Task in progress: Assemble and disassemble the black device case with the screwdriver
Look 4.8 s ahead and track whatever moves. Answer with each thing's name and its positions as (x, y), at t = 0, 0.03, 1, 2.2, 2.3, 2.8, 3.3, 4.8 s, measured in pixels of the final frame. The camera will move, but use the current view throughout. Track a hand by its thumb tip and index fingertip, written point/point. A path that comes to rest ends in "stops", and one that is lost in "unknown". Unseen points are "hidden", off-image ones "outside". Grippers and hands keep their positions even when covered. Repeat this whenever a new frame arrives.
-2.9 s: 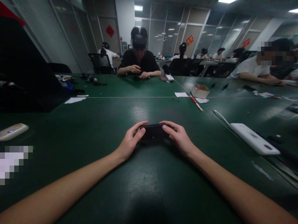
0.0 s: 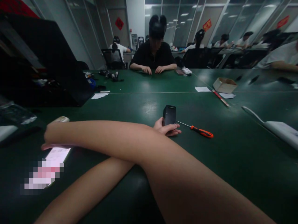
orange and black screwdriver: (197, 130) (197, 130) hidden (195, 135) (195, 135) (194, 136) (195, 137) (197, 136)

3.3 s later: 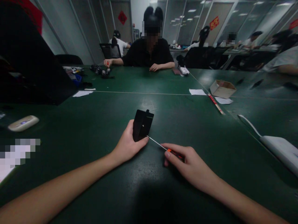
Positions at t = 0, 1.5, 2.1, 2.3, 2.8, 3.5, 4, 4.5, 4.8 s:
orange and black screwdriver: (170, 152) (171, 152) (172, 149) (174, 148) (172, 147) stops
left hand: (149, 137)/(144, 124) (148, 138)/(142, 124) (149, 138)/(143, 124) (150, 138)/(145, 123) (145, 126)/(145, 123) (148, 131)/(147, 124) stops
right hand: (165, 152)/(158, 146) (168, 150)/(161, 147) (175, 155)/(164, 145) (173, 150)/(168, 139) (171, 148)/(165, 140) (170, 149)/(164, 141) (173, 146)/(168, 135) (171, 147)/(168, 137) (172, 144)/(166, 140)

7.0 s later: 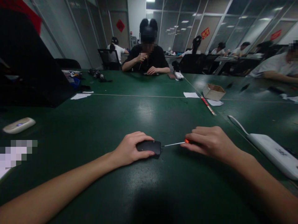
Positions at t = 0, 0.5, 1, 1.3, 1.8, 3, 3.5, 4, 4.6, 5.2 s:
black device case body with green circuit board: (149, 151) (150, 151) (151, 152) (151, 150) (151, 150) (151, 152) (153, 154) (151, 154) (152, 158) (152, 158)
flat black case cover: (150, 147) (151, 148) (151, 149) (151, 148) (151, 149) (151, 150) (153, 153) (152, 152) (152, 156) (153, 155)
orange and black screwdriver: (187, 142) (187, 144) (170, 150) (179, 147) (183, 149) (183, 151) (186, 152) (174, 153) (161, 149) (164, 149)
left hand: (154, 154)/(154, 141) (154, 154)/(155, 141) (159, 159)/(159, 145) (159, 158)/(158, 145) (158, 158)/(157, 143) (158, 161)/(159, 145) (160, 164)/(160, 147) (159, 164)/(159, 147) (155, 167)/(160, 149) (151, 164)/(155, 147)
right hand: (184, 144)/(187, 141) (184, 146)/(188, 143) (175, 152)/(183, 154) (177, 142)/(188, 148) (181, 148)/(190, 152) (178, 148)/(188, 158) (180, 150)/(188, 153) (169, 157)/(173, 153) (167, 151)/(162, 144) (166, 152)/(159, 147)

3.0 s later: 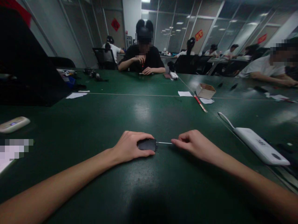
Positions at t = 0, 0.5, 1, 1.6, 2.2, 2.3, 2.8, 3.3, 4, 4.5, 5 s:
black device case body with green circuit board: (147, 147) (149, 149) (148, 148) (148, 152) (148, 153) (149, 153) (147, 149) (148, 148) (160, 131) (161, 137) (160, 137)
flat black case cover: (147, 144) (149, 146) (148, 146) (148, 149) (149, 148) (149, 148) (134, 121) (132, 120) (136, 120) (140, 125) (140, 124)
orange and black screwdriver: (176, 143) (179, 143) (168, 145) (157, 142) (159, 142) (160, 142) (169, 135) (184, 144) stops
left hand: (153, 153)/(154, 139) (155, 156)/(156, 141) (155, 156)/(155, 141) (151, 158)/(155, 142) (147, 156)/(150, 141) (147, 157)/(151, 142) (131, 116)/(140, 121) (136, 122)/(139, 119) (137, 122)/(136, 121) (140, 127)/(137, 123) (139, 126)/(135, 122)
right hand: (172, 141)/(181, 150) (173, 142)/(181, 145) (163, 149)/(167, 147) (162, 144)/(157, 138) (161, 145)/(155, 142) (161, 145)/(156, 141) (171, 139)/(169, 135) (148, 164)/(152, 140) (164, 124)/(155, 124) stops

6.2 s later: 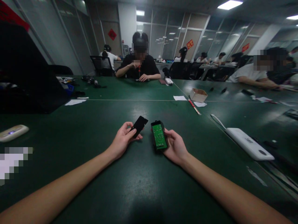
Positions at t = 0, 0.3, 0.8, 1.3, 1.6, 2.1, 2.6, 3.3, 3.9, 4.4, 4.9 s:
black device case body with green circuit board: (159, 136) (156, 133) (155, 135) (154, 134) (152, 136) (157, 137) (152, 146) (147, 152) (148, 144) (145, 149) (143, 134)
flat black case cover: (138, 127) (143, 131) (147, 132) (147, 133) (147, 136) (157, 136) (152, 145) (146, 150) (146, 143) (145, 147) (145, 131)
left hand: (139, 130)/(135, 127) (141, 132)/(147, 131) (146, 138)/(148, 129) (148, 140)/(147, 131) (153, 150)/(151, 131) (152, 150)/(152, 131) (149, 141)/(154, 137) (150, 143)/(151, 143) (151, 149)/(153, 135) (149, 144)/(153, 129) (148, 137)/(152, 134)
right hand: (163, 131)/(158, 126) (161, 132)/(157, 121) (155, 134)/(160, 119) (153, 135)/(158, 118) (148, 142)/(153, 123) (158, 132)/(154, 126) (152, 137)/(149, 130) (150, 138)/(151, 139) (148, 141)/(153, 141) (150, 144)/(148, 130) (147, 145)/(153, 135)

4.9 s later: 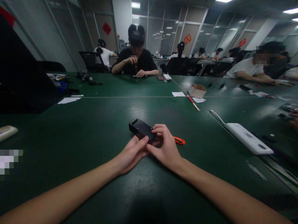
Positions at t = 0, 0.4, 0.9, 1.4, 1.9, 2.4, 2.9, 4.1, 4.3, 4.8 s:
black device case body with green circuit board: (142, 132) (132, 124) (129, 121) (129, 122) (129, 123) (130, 123) (128, 123) (129, 125) (128, 125) (131, 124)
flat black case cover: (144, 129) (133, 124) (130, 122) (131, 123) (132, 124) (133, 124) (132, 124) (131, 125) (131, 125) (135, 127)
orange and black screwdriver: (178, 140) (166, 134) (157, 140) (157, 141) (157, 143) (158, 140) (156, 142) (157, 142) (158, 140) (153, 142)
left hand: (147, 135)/(152, 131) (142, 135)/(137, 126) (140, 132)/(135, 127) unknown
right hand: (146, 144)/(152, 133) (163, 136)/(164, 134) (155, 142)/(151, 139) (155, 143)/(151, 139) (153, 142)/(146, 140) (157, 144)/(149, 138) (153, 139)/(149, 142) (156, 144)/(150, 138) (156, 142)/(150, 136) (153, 144)/(146, 139)

